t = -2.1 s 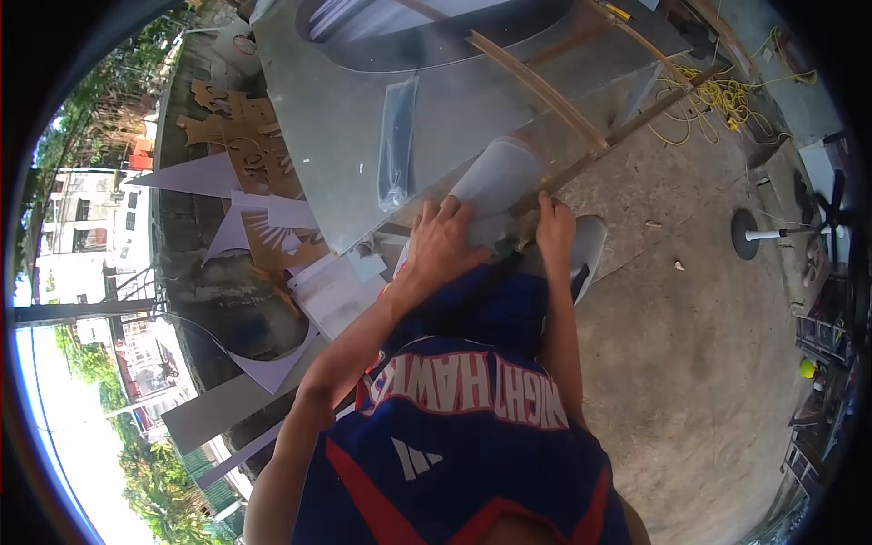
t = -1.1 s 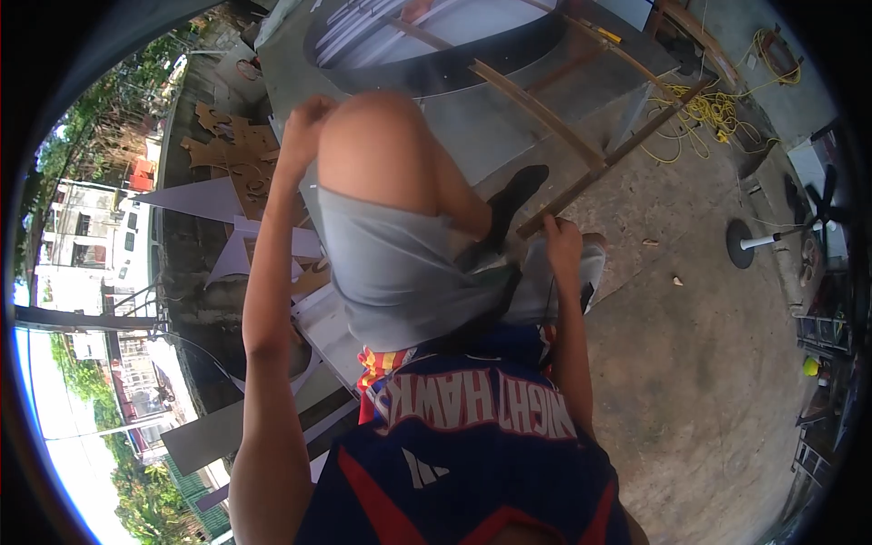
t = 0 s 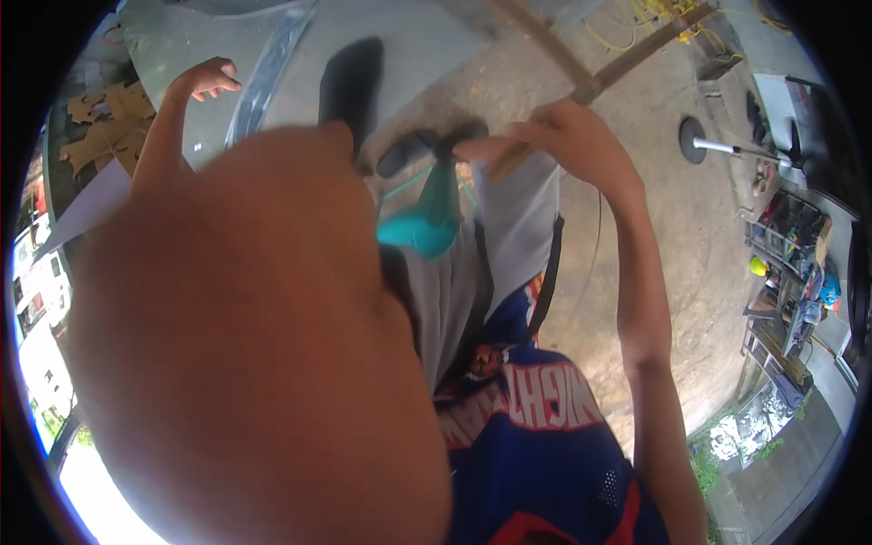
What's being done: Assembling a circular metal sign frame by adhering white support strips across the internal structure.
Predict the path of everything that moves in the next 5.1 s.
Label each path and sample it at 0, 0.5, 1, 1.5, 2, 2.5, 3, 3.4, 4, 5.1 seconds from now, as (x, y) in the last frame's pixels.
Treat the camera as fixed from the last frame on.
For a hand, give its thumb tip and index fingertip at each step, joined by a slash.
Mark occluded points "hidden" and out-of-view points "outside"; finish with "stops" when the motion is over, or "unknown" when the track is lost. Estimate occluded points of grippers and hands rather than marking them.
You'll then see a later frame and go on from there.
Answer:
left hand: (230, 112)/(225, 98) outside (369, 313)/(354, 295) (395, 316)/(379, 296) (422, 304)/(405, 283) (439, 295)/(420, 278) (500, 233)/(485, 223) (413, 295)/(404, 300) (255, 61)/(249, 85) (308, 31)/(304, 21)
right hand: (519, 131)/(532, 131) outside outside outside outside outside outside outside outside outside

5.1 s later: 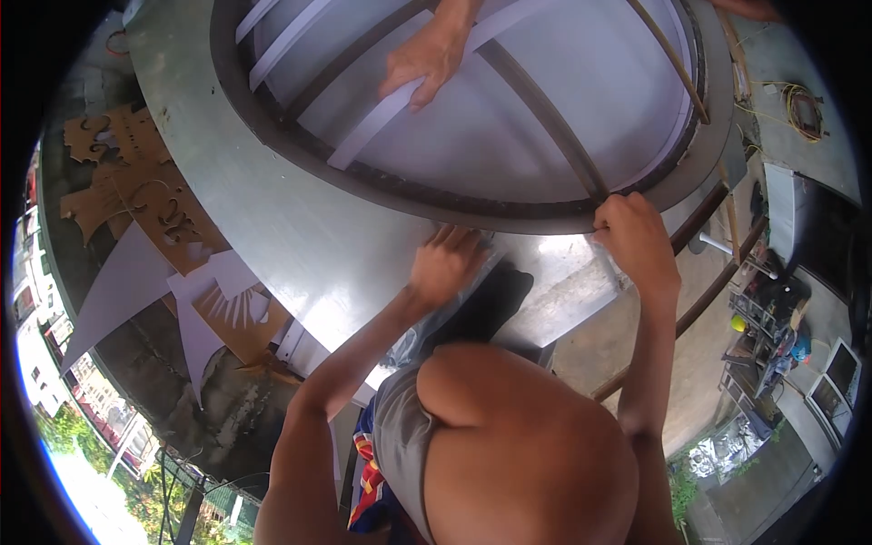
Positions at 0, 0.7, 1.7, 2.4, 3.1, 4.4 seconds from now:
black zip tie: hidden hidden hidden hidden (595, 90) (429, 69)
left hand: (486, 256)/(478, 235) (474, 273)/(478, 262) (489, 277)/(498, 263) (505, 268)/(503, 262) (574, 116)/(573, 119) (398, 67)/(407, 61)
right hand: (601, 233)/(604, 225) (596, 233)/(605, 232) (605, 247)/(597, 235) (599, 243)/(606, 240) outside (511, 64)/(507, 70)

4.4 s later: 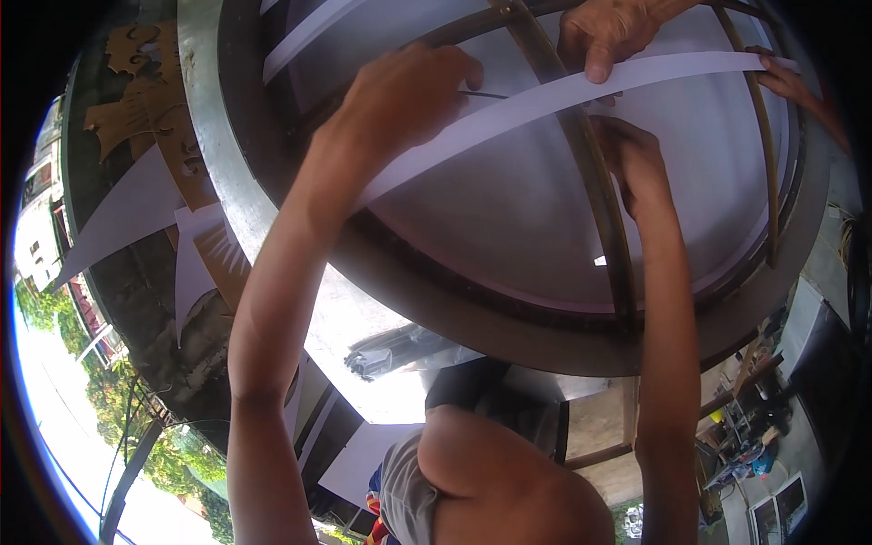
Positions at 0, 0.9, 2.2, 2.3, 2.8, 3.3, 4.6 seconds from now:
black zip tie: (490, 95) (515, 90) (604, 129) (598, 123) (535, 82) hidden hidden
left hand: (449, 87)/(465, 80) (439, 51)/(440, 57) (521, 46)/(511, 58) (531, 52)/(515, 62) (531, 64)/(523, 62) (529, 70)/(530, 65) (460, 14)/(450, 33)
right hand: (593, 120)/(586, 121) (645, 140)/(636, 141) (620, 101)/(629, 89) (594, 91)/(605, 79) (554, 67)/(561, 58) (547, 64)/(555, 50) (520, 49)/(522, 32)

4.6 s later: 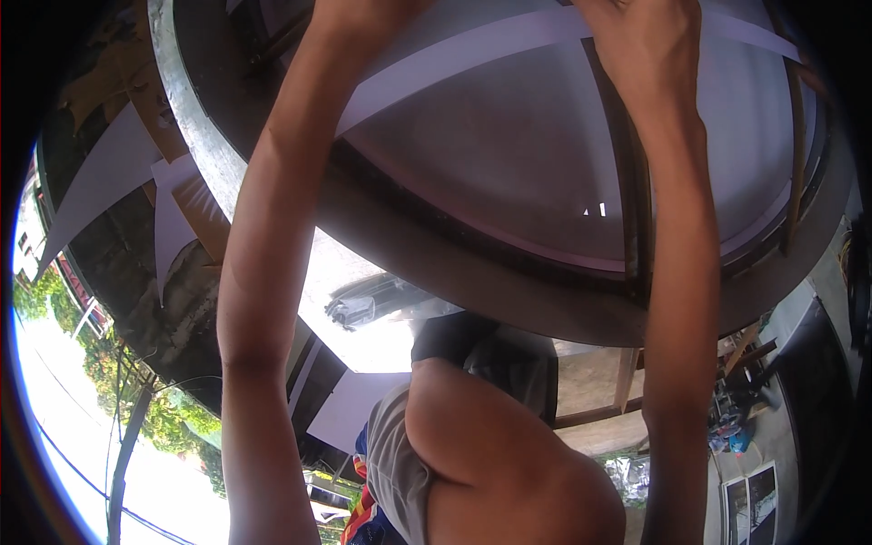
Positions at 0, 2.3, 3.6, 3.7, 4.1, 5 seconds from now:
black zip tie: hidden (610, 19) (623, 24) (623, 25) (614, 24) outside
right hand: outside (563, 1)/outside outside outside (620, 14)/outside (602, 5)/outside

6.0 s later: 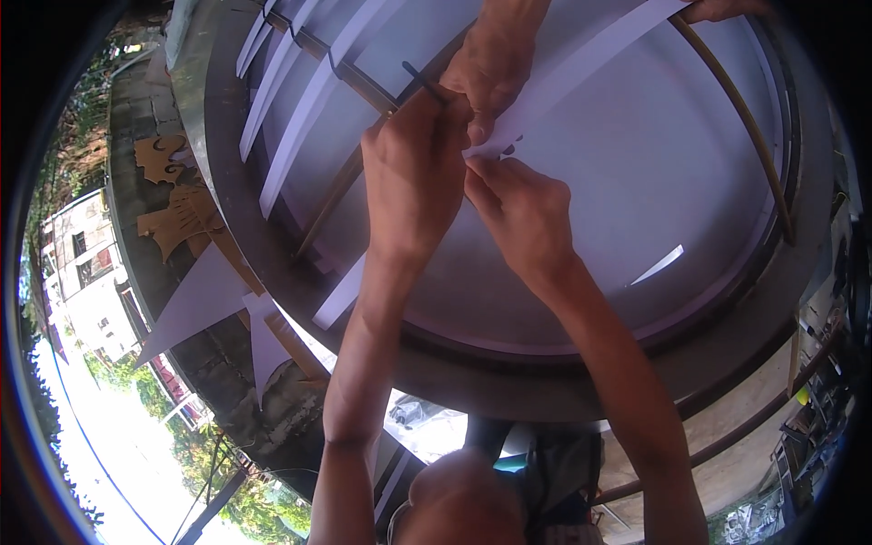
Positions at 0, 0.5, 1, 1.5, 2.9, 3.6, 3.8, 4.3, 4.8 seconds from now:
black zip tie: (425, 83) (406, 130) (404, 149) (409, 155) (458, 162) (426, 51) (429, 43) (473, 151) (469, 151)
left hand: (450, 105)/(449, 111) (378, 117)/(379, 127) (374, 142)/(378, 157) (382, 150)/(378, 149) (402, 82)/(405, 101) (433, 78)/(435, 106) (429, 81)/(427, 110) (414, 110)/(420, 128) (401, 191)/(402, 184)
right hand: (468, 174)/(470, 162) (456, 163)/(453, 154) (451, 163)/(457, 140) (440, 142)/(452, 128) (453, 147)/(453, 142) (479, 153)/(464, 126) (482, 151)/(467, 130) (511, 140)/(481, 135) (459, 138)/(443, 120)

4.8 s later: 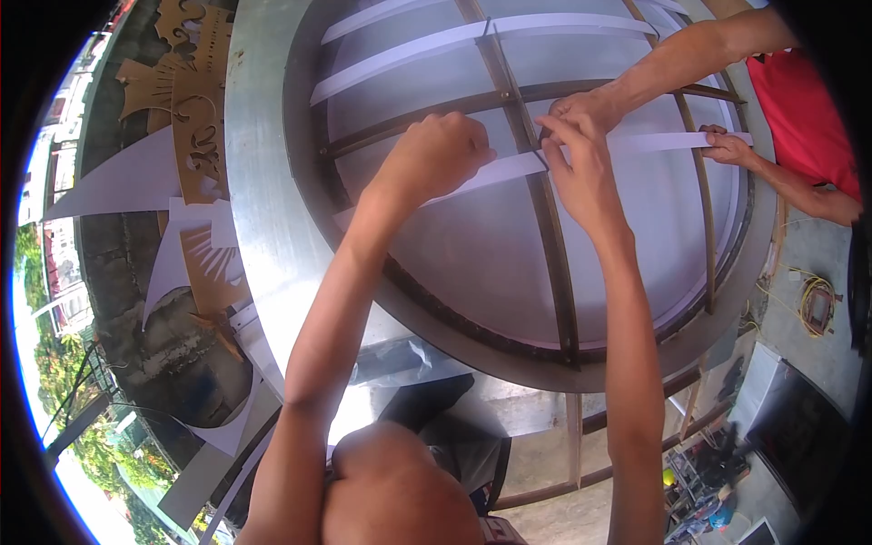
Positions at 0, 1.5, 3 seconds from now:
left hand: (489, 150)/(482, 147) (473, 386)/(479, 380) (141, 179)/(194, 153)
right hand: (547, 142)/(539, 124) (627, 333)/(631, 321) (520, 380)/(507, 375)

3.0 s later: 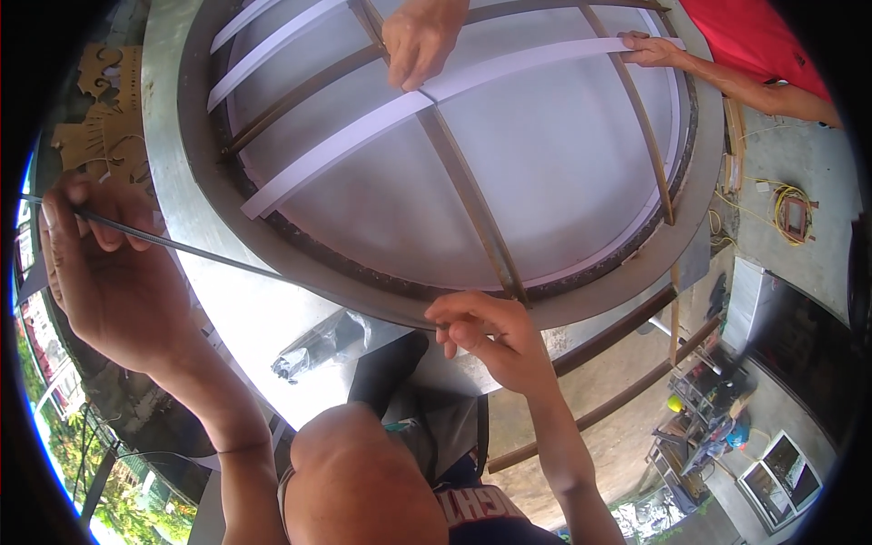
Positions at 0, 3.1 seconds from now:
black zip tie: (232, 263) (567, 225)
left hand: (52, 220)/(78, 186) (538, 237)/(537, 232)
right hand: (445, 327)/(432, 325) (587, 265)/(580, 256)

